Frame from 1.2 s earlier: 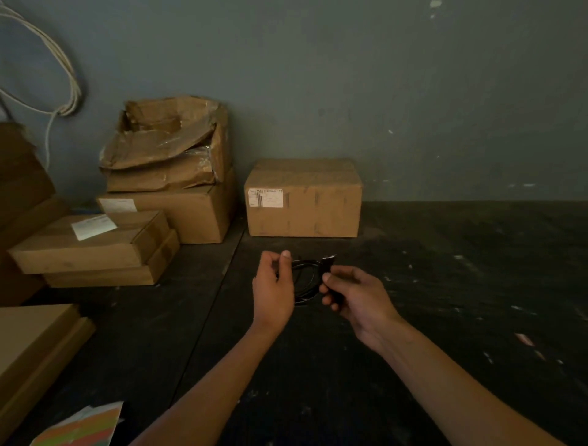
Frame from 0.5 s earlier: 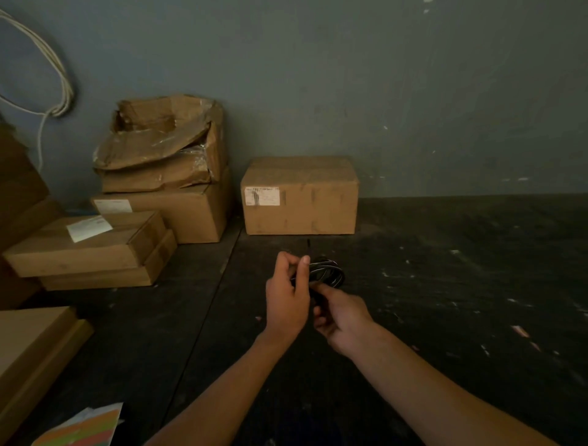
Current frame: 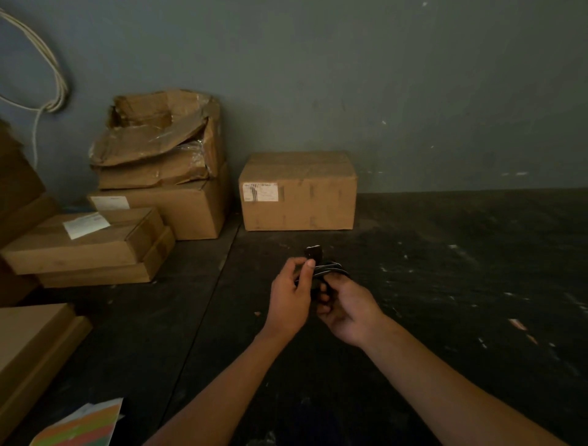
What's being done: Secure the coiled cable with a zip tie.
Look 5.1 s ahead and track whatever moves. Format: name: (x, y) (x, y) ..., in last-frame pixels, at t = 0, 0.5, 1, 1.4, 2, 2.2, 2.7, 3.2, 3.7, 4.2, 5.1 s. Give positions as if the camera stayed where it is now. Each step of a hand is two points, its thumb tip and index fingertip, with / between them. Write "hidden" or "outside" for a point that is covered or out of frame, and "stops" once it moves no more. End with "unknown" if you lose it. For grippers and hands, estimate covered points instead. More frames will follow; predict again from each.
coiled black cable: (322, 279) (319, 290) (324, 287) (329, 289) (324, 250) (326, 250) (323, 273) (329, 304) (356, 346) (335, 342) (307, 302)
small black zip tie: hidden hidden hidden hidden hidden hidden hidden hidden outside (385, 350) (314, 281)
left hand: (309, 266)/(314, 260) (312, 273)/(316, 274) (317, 269)/(322, 272) (321, 265)/(326, 272) (322, 260)/(318, 249) (313, 253)/(321, 249) (305, 258)/(318, 257) (313, 283)/(317, 280) (346, 322)/(348, 319) (330, 319)/(341, 310) (304, 273)/(313, 285)
right hand: (322, 276)/(313, 273) (328, 280)/(328, 272) (329, 267)/(327, 258) (330, 266)/(327, 248) (354, 245)/(351, 232) (354, 251)/(353, 237) (342, 296)/(340, 287) (398, 355)/(399, 347) outside (382, 356)/(375, 344) (321, 289)/(312, 269)

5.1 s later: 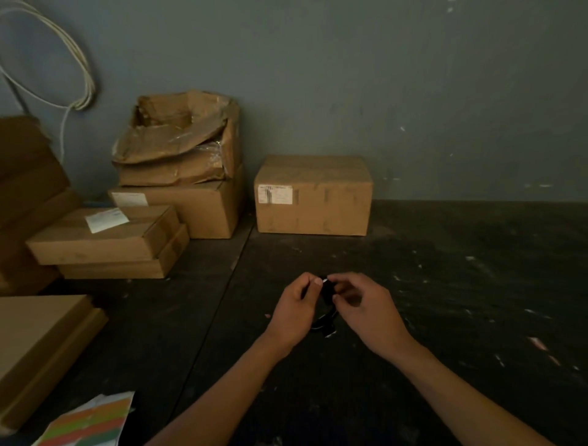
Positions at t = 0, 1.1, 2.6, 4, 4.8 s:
coiled black cable: (321, 308) (323, 296) (338, 302) (337, 310) (341, 311)
small black zip tie: (328, 288) (326, 278) (330, 277) (341, 281) hidden
left hand: (318, 279)/(328, 291) (316, 267)/(323, 278) (331, 292)/(336, 286) (331, 295)/(326, 281) (318, 305)/(314, 289)
right hand: (335, 296)/(327, 275) (334, 275)/(326, 294) (339, 303)/(331, 298) (346, 281)/(339, 263) (363, 286)/(358, 277)

